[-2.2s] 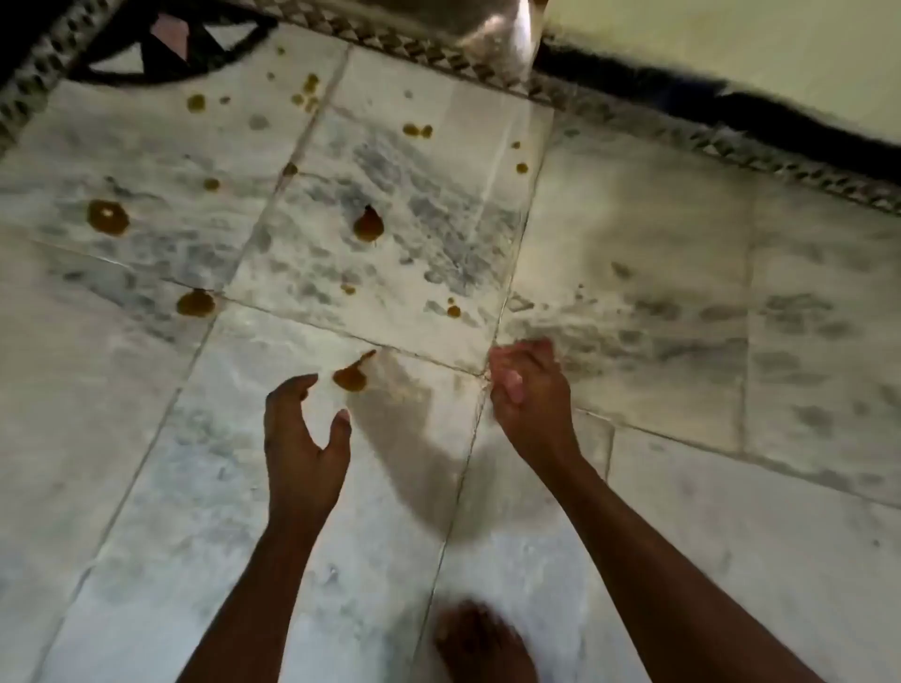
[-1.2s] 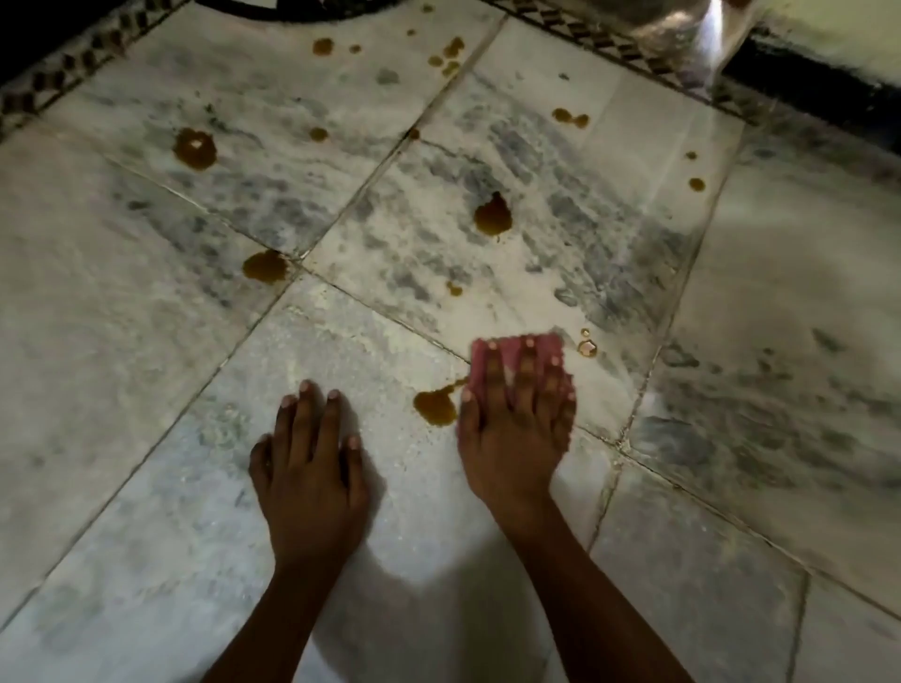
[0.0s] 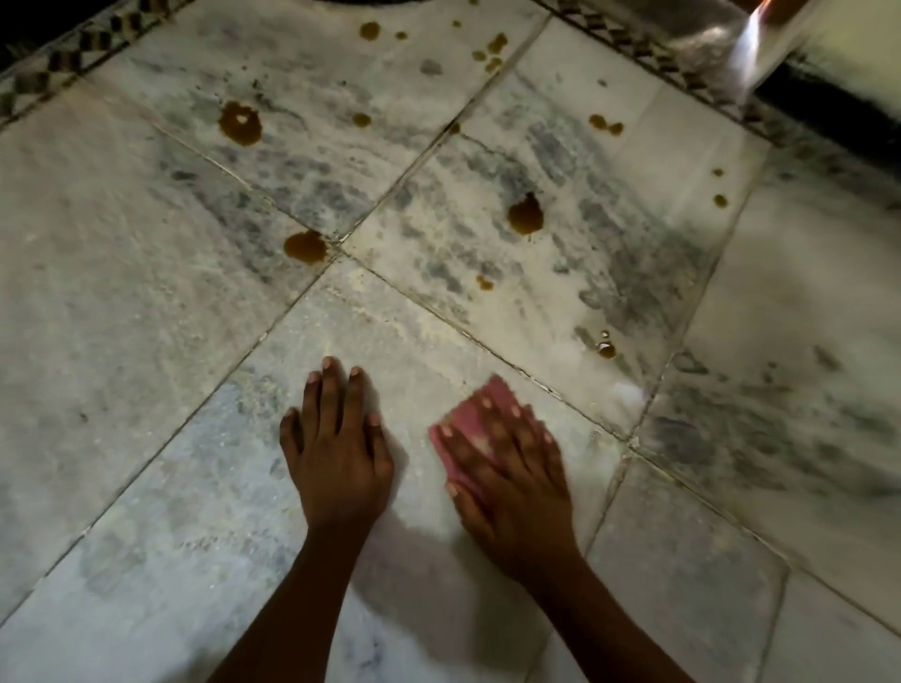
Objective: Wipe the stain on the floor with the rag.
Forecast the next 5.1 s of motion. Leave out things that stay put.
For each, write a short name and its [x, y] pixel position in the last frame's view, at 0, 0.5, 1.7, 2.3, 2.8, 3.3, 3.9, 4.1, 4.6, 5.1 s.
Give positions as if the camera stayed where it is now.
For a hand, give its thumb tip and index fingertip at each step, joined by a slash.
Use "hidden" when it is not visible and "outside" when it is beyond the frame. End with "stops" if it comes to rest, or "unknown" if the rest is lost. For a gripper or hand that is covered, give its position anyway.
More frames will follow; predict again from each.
pink rag: [489, 434] [522, 454] [418, 286] [313, 218] [315, 191] [342, 210] [304, 219] [327, 283] [332, 261] [331, 254]
left hand: [369, 415]/[349, 369] [358, 403]/[326, 349] [231, 351]/[188, 321] [230, 351]/[185, 319] [227, 349]/[183, 317] [227, 349]/[183, 318] [229, 349]/[183, 320] [227, 348]/[182, 320] [226, 347]/[183, 320] [218, 350]/[184, 325]
right hand: [459, 481]/[456, 424] [481, 496]/[491, 441] [363, 302]/[396, 264] [277, 245]/[292, 200] [275, 220]/[293, 174] [292, 229]/[314, 193] [269, 239]/[291, 195] [309, 314]/[315, 271] [309, 285]/[314, 247] [313, 280]/[315, 243]

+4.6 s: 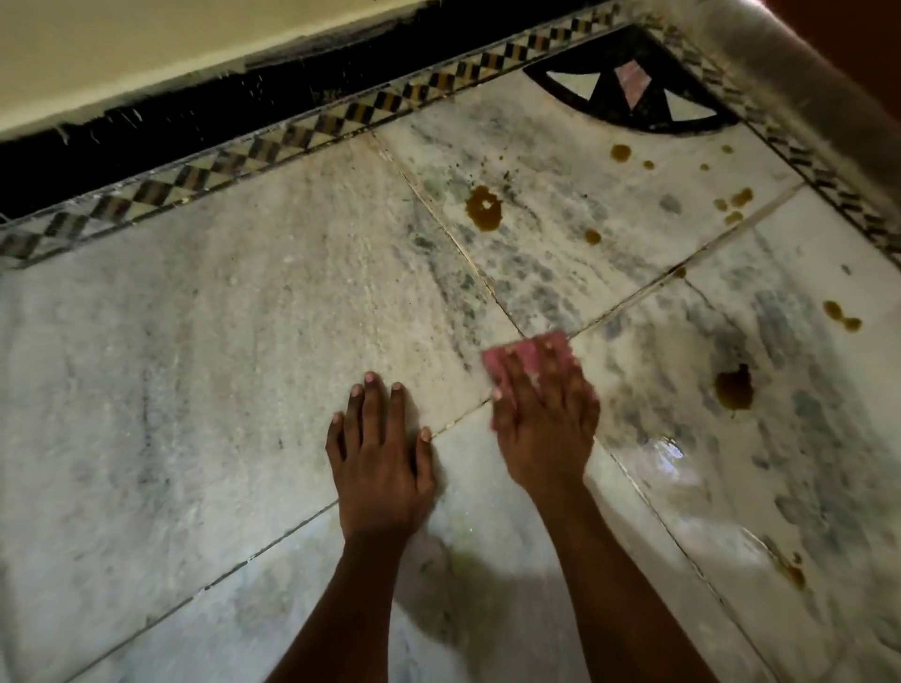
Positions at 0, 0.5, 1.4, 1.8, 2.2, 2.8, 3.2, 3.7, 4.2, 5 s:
pink rag: [535, 375] [537, 368] [468, 316] [450, 269] [446, 213] [459, 217] [396, 194] [377, 179] [360, 164] [487, 140]
left hand: [420, 428]/[389, 385] [415, 432]/[388, 391] [354, 256]/[329, 228] [355, 257]/[331, 229] [353, 257]/[330, 230] [354, 263]/[331, 235] stops
right hand: [507, 391]/[519, 351] [513, 389]/[521, 348] [446, 353]/[446, 312] [419, 297]/[426, 255] [413, 232]/[422, 195] [438, 238]/[444, 207] [386, 226]/[370, 196] [361, 217]/[347, 180] [341, 201]/[330, 162] [455, 144]/[477, 121]

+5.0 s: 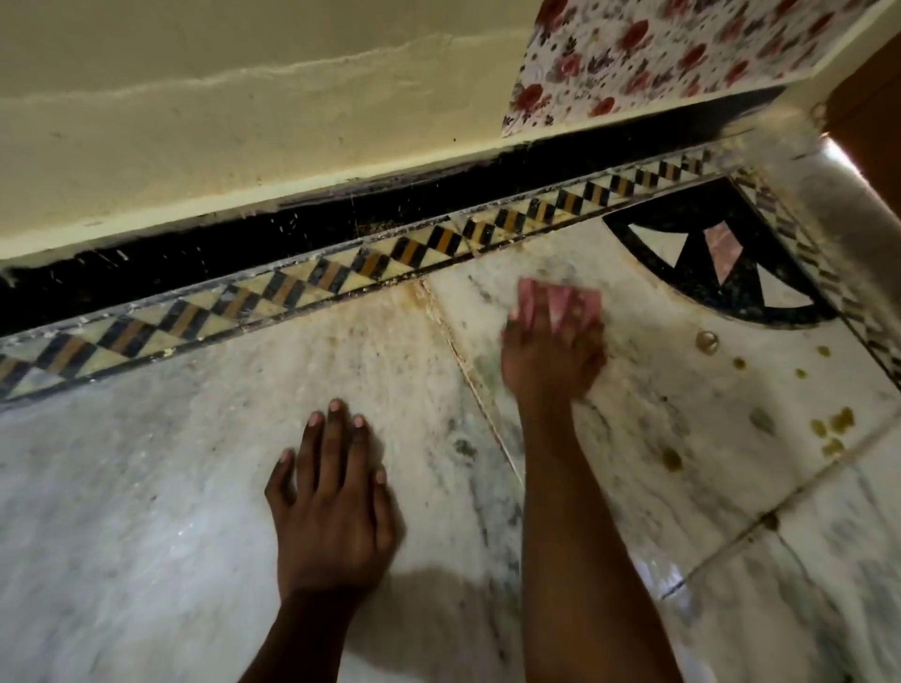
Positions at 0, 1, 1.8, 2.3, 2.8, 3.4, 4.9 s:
pink rag: [559, 314] [566, 411] [527, 394] [556, 416] [566, 445] [611, 571] [783, 670]
left hand: [372, 478]/[350, 422] [374, 473]/[349, 418] [378, 477]/[351, 422] [379, 477]/[353, 420] [395, 479]/[357, 422] [441, 558]/[415, 479] [582, 672]/[559, 594]
right hand: [520, 313]/[549, 285] [537, 427]/[550, 384] [485, 409]/[505, 363] [515, 433]/[537, 388] [521, 464]/[548, 419] [576, 620]/[590, 552] outside/[786, 645]

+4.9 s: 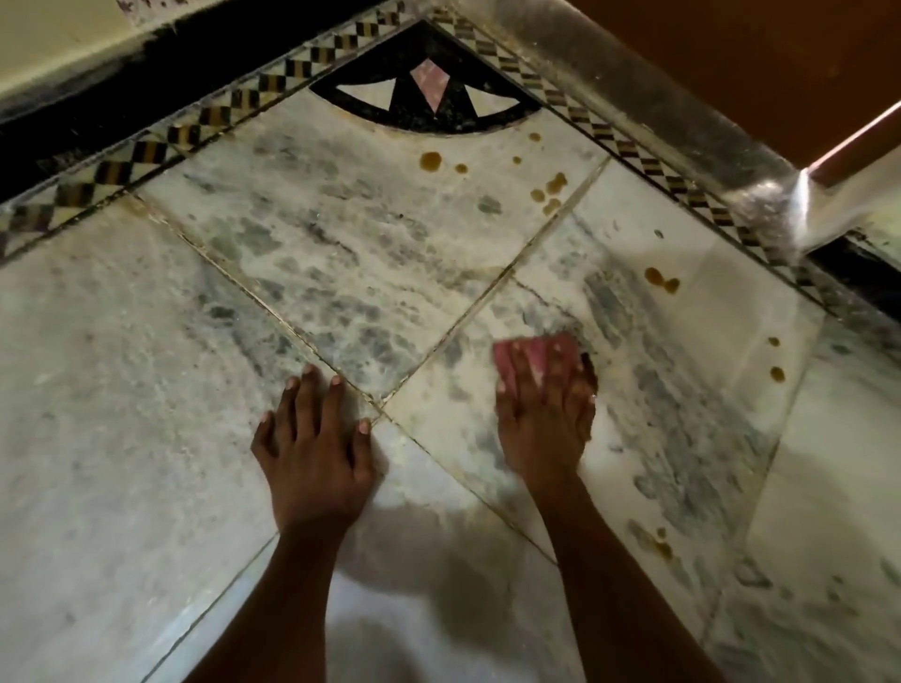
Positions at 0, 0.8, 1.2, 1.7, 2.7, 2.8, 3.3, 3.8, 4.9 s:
pink rag: [539, 369] [511, 425] [576, 516] [549, 565] [703, 461] [685, 440] [608, 420] [561, 392] [547, 289]
left hand: [359, 423]/[331, 382] [448, 484]/[420, 434] [477, 520]/[439, 457] [471, 516]/[445, 463] [475, 521]/[445, 470] [477, 518]/[447, 470] [472, 449]/[449, 404] [458, 362]/[433, 331] [449, 361]/[428, 323]
right hand: [506, 388]/[527, 348] [529, 438]/[497, 424] [660, 481]/[655, 454] [545, 590]/[540, 533] [685, 465]/[700, 428] [661, 436]/[685, 405] [586, 425]/[603, 385] [546, 406]/[550, 364] [533, 298]/[536, 266]

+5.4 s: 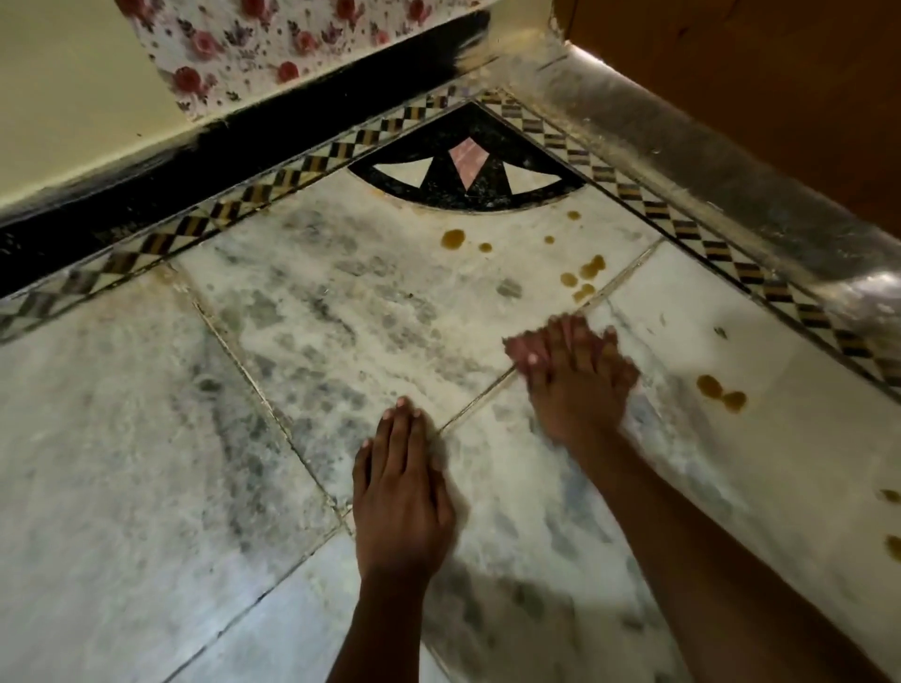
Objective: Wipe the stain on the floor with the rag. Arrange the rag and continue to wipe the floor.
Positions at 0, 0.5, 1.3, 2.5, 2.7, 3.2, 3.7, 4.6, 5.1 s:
pink rag: [560, 355] [594, 387] [703, 645] [900, 637] outside [797, 662] outside outside outside
left hand: [432, 468]/[415, 414] [429, 465]/[416, 417] [612, 604]/[596, 529] [679, 652]/[653, 566] [683, 673]/[659, 582] outside/[680, 638] outside outside outside
right hand: [534, 357]/[554, 319] [567, 391]/[594, 346] [692, 669]/[697, 587] [844, 613]/[895, 580] outside/[757, 667] outside/[731, 621] outside outside outside

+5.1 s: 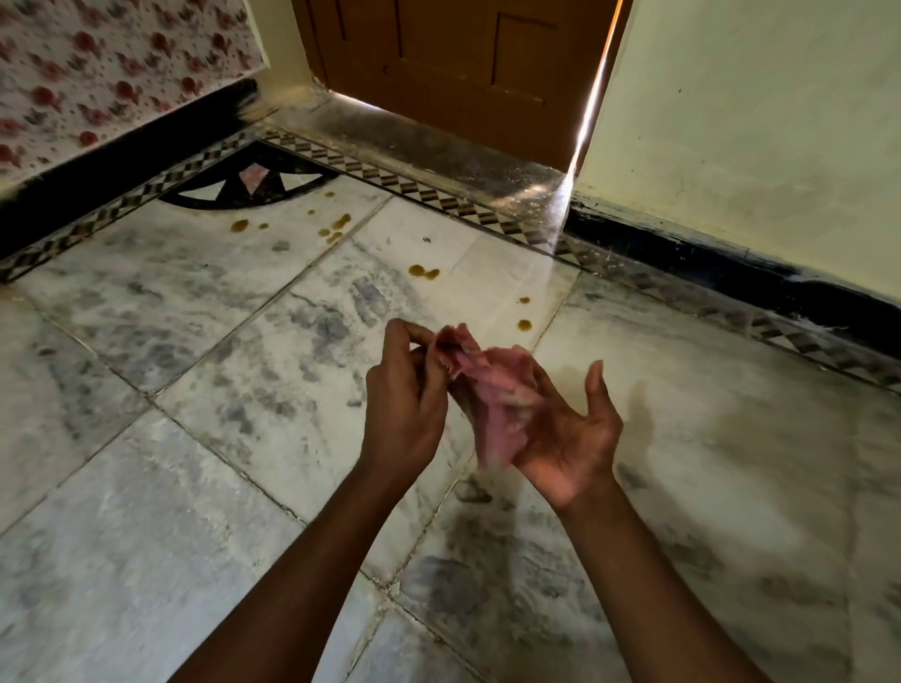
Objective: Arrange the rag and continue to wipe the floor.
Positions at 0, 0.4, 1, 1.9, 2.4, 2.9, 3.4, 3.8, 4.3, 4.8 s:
pink rag: [490, 391] [468, 353] [414, 446] [453, 412] [481, 425] [503, 366] [487, 359] [538, 316] [521, 282] [529, 278]
left hand: [434, 345]/[434, 347] [463, 265]/[459, 271] [389, 308]/[375, 333] [415, 424]/[389, 377] [455, 412]/[455, 396] [472, 390]/[470, 371] [404, 357]/[404, 341] [392, 332]/[373, 312] [389, 330]/[376, 317] [388, 330]/[376, 319]
right hand: [575, 354]/[499, 355] [533, 401]/[459, 323] [488, 367]/[400, 399] [454, 410]/[478, 379] [519, 408]/[510, 403] [535, 398]/[529, 372] [459, 372]/[462, 344] [502, 317]/[520, 292] [492, 284]/[506, 257] [497, 283]/[509, 259]

